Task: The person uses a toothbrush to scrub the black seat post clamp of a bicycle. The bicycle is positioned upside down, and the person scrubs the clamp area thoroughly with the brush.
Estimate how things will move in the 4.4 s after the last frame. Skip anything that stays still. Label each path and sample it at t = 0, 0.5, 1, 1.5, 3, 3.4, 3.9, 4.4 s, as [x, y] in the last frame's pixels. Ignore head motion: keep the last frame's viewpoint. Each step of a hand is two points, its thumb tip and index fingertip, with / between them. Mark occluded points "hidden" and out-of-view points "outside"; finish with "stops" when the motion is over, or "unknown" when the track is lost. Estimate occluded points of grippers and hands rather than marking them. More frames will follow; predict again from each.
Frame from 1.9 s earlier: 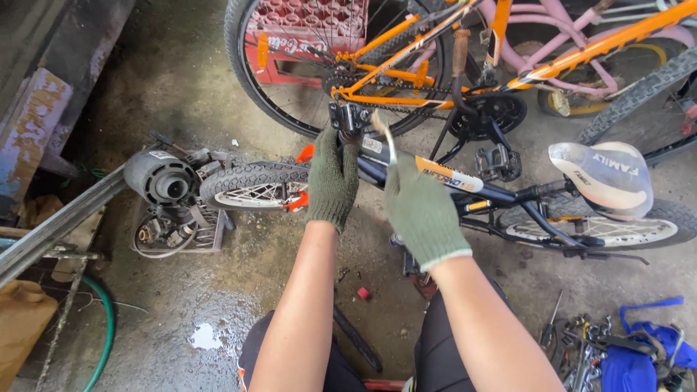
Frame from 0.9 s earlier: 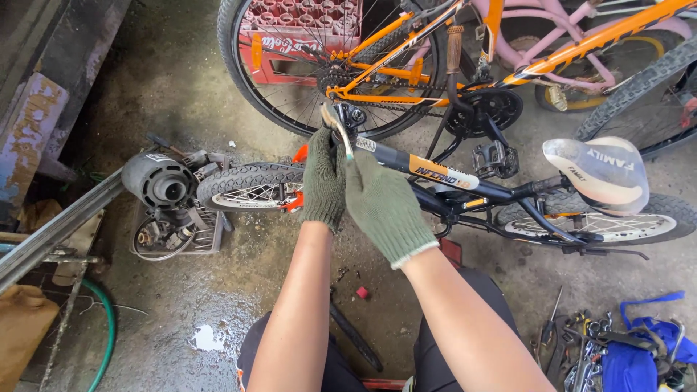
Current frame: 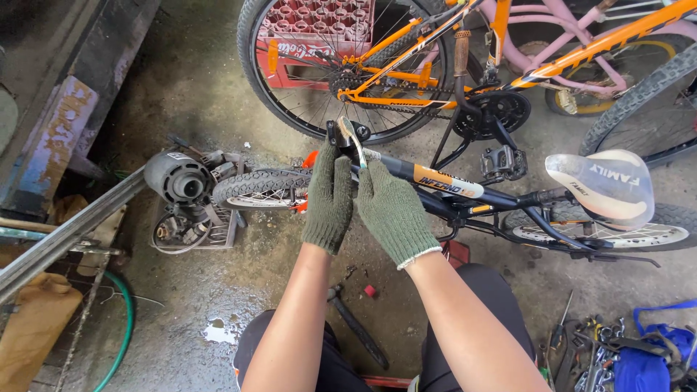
white and green toothbrush: [356, 143] [351, 183] [348, 203] [346, 221] [382, 221] [374, 234] [366, 204] [368, 192]
left hand: [346, 153]/[339, 128] [336, 189]/[337, 167] [327, 211]/[311, 191] [328, 221]/[322, 207] [329, 207]/[321, 193] [327, 210]/[322, 196] [328, 204]/[323, 190] [326, 204]/[321, 191]
right hand: [381, 192]/[365, 170] [358, 213]/[365, 201] [363, 245]/[365, 225] [347, 266]/[362, 251] [391, 256]/[398, 245] [370, 228]/[375, 240] [369, 242]/[377, 236] [364, 226]/[368, 218]

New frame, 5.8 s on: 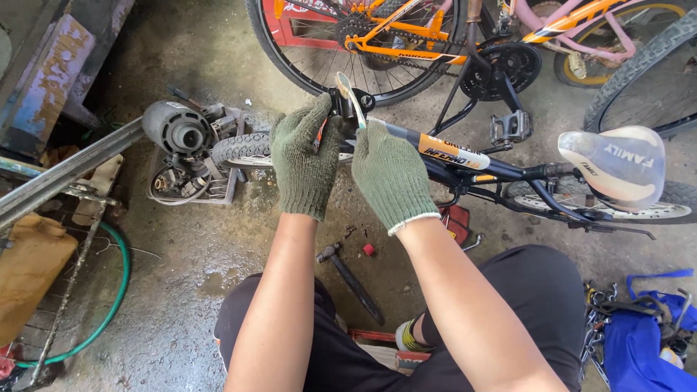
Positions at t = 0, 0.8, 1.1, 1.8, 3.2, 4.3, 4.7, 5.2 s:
white and green toothbrush: [355, 102] [365, 85] [375, 71] [371, 122] [370, 113] [357, 118] [382, 116] [376, 96]
left hand: [340, 120]/[330, 100] [342, 117]/[331, 97] [335, 118]/[332, 98] [343, 116]/[333, 97] [342, 106]/[325, 90] [338, 106]/[332, 85] stops
right hand: [376, 143]/[384, 142] [386, 102]/[385, 106] [407, 78]/[415, 96] [391, 154]/[397, 151] [379, 153]/[390, 138] [362, 149]/[366, 138] [386, 149]/[387, 136] [375, 130]/[373, 122]

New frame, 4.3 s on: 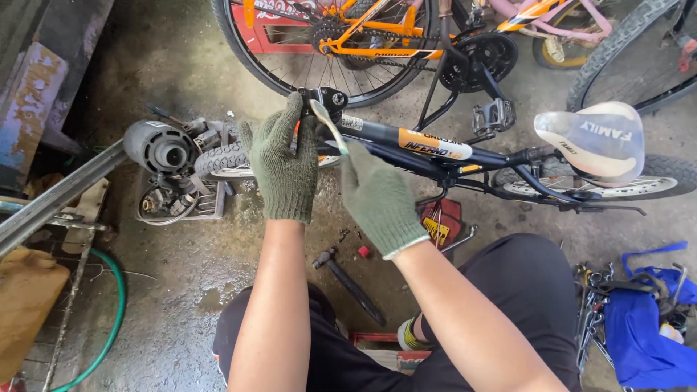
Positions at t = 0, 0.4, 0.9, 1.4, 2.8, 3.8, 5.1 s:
white and green toothbrush: [332, 128] [357, 123] [349, 104] [353, 131] [408, 118] [333, 107] [341, 110]
left hand: [312, 118]/[302, 98] [313, 121]/[302, 101] [313, 120]/[301, 99] [313, 120]/[304, 101] [314, 112]/[305, 90] [322, 119]/[334, 117] [361, 104]/[334, 95]
right hand: [340, 159]/[344, 147] [364, 157]/[365, 143] [352, 138]/[350, 130] [351, 154]/[347, 146] [418, 145]/[421, 130] [364, 155]/[350, 130] [360, 160]/[349, 139]

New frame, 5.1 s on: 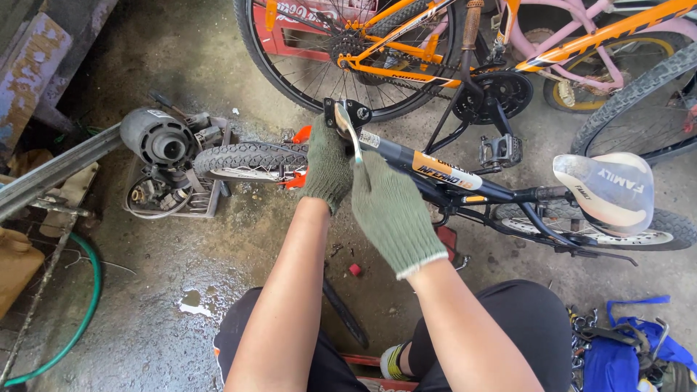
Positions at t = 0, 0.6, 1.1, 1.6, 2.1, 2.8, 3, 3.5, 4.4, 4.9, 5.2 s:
white and green toothbrush: [352, 132] [339, 115] [355, 119] [364, 115] [354, 109] [363, 140] [355, 122] [349, 105] [337, 105] [340, 112] [337, 107]
left hand: [372, 128]/[345, 113] [349, 122]/[338, 110] [376, 143]/[352, 118] [352, 135]/[346, 127] [362, 135]/[343, 129] [355, 139]/[343, 131] [363, 135]/[344, 121] [359, 139]/[340, 123] [348, 126]/[326, 115] [350, 119]/[334, 114] [343, 131]/[323, 109]
right hand: [364, 185]/[356, 163] [346, 152]/[349, 147] [356, 164]/[359, 164] [362, 156]/[365, 156] [351, 148]/[355, 145] [359, 181]/[363, 173] [354, 162]/[359, 155] [349, 145]/[354, 137] [340, 145]/[344, 133] [338, 153]/[343, 140] [336, 149]/[340, 135]

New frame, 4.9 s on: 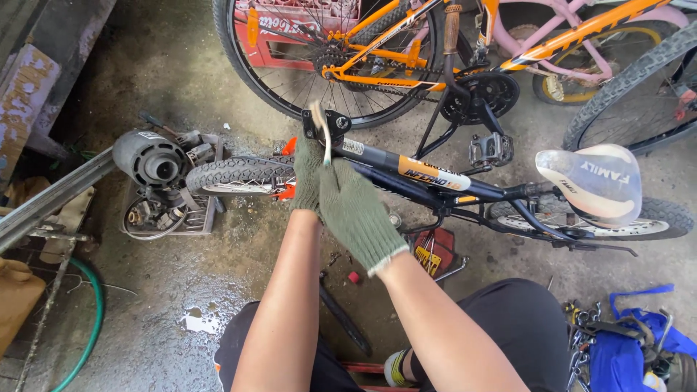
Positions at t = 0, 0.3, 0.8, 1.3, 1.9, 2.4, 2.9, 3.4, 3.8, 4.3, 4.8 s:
white and green toothbrush: [326, 133] [322, 128] [324, 122] [322, 130] [325, 117] [350, 121] [344, 117] [359, 120] [360, 115] [365, 120] [358, 141]
left hand: [339, 134]/[324, 128] [334, 145]/[313, 124] [340, 160]/[310, 129] [313, 137]/[304, 119] [349, 134]/[330, 121] [346, 127]/[328, 118] [346, 135]/[329, 117] [340, 146]/[327, 123] [338, 142]/[330, 126] [350, 136]/[335, 117] [348, 145]/[329, 111]
right hand: [326, 174]/[331, 160] [324, 170]/[328, 155] [321, 163]/[324, 147] [327, 182]/[329, 164] [326, 166]/[327, 148] [348, 175]/[348, 155] [346, 167]/[344, 147] [363, 169]/[368, 141] [367, 160]/[367, 135] [374, 156]/[372, 135] [383, 156]/[371, 166]

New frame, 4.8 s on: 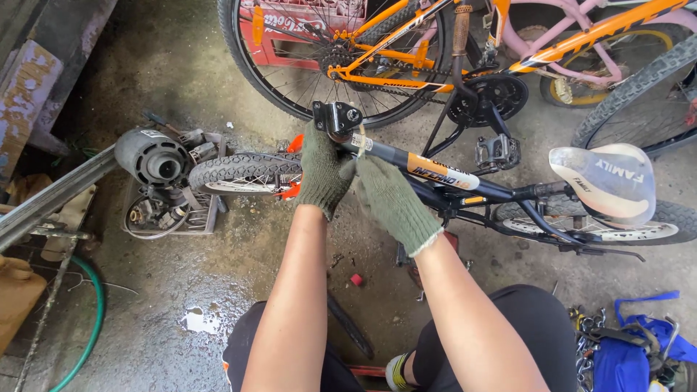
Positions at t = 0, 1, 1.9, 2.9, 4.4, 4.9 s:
white and green toothbrush: [362, 144] [336, 121] [332, 120] [354, 133] [333, 122] [332, 120]
left hand: [351, 148]/[332, 113] [355, 125]/[336, 116] [350, 139]/[334, 120] [351, 133]/[335, 121] [344, 141]/[332, 128] [341, 134]/[331, 132]
right hand: [386, 159]/[374, 170] [345, 170]/[351, 167] [335, 168]/[346, 169] [372, 172]/[378, 179] [337, 151]/[347, 160] [335, 150]/[345, 159]

